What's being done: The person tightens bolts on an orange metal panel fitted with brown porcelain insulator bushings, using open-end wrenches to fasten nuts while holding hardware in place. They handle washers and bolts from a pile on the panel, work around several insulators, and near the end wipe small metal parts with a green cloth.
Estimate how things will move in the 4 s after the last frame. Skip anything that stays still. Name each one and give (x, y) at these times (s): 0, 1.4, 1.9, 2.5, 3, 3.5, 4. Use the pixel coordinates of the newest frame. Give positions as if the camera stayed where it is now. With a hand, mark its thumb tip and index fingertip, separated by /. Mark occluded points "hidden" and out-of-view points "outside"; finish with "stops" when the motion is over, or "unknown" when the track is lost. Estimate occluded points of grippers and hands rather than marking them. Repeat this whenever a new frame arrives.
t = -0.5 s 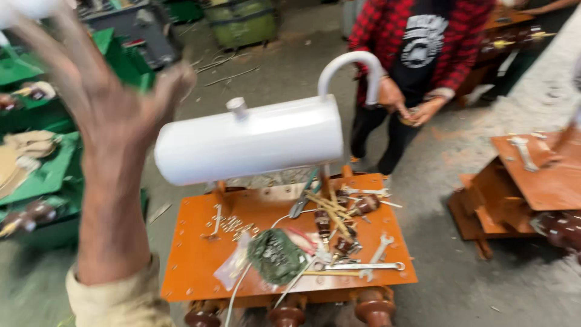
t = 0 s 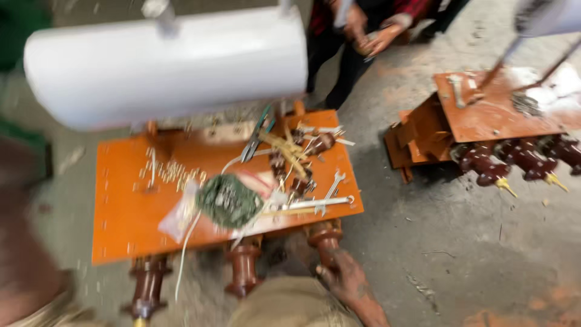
green plastic bag: (229, 201) (248, 205) (244, 204) (250, 206) (248, 204) (232, 197) (239, 193)
left hand: (94, 153)/(52, 94) (233, 194)/(233, 196) (242, 204)/(224, 183) (234, 190)/(233, 185) (245, 187)/(251, 186) (221, 187)/(224, 187) (233, 180)/(240, 183)
right hand: (319, 267)/(328, 245) (267, 187)/(269, 180) (255, 210)/(253, 199) (248, 220)/(260, 208) (257, 203)/(255, 199) (252, 189)/(242, 184) (251, 178)/(241, 178)

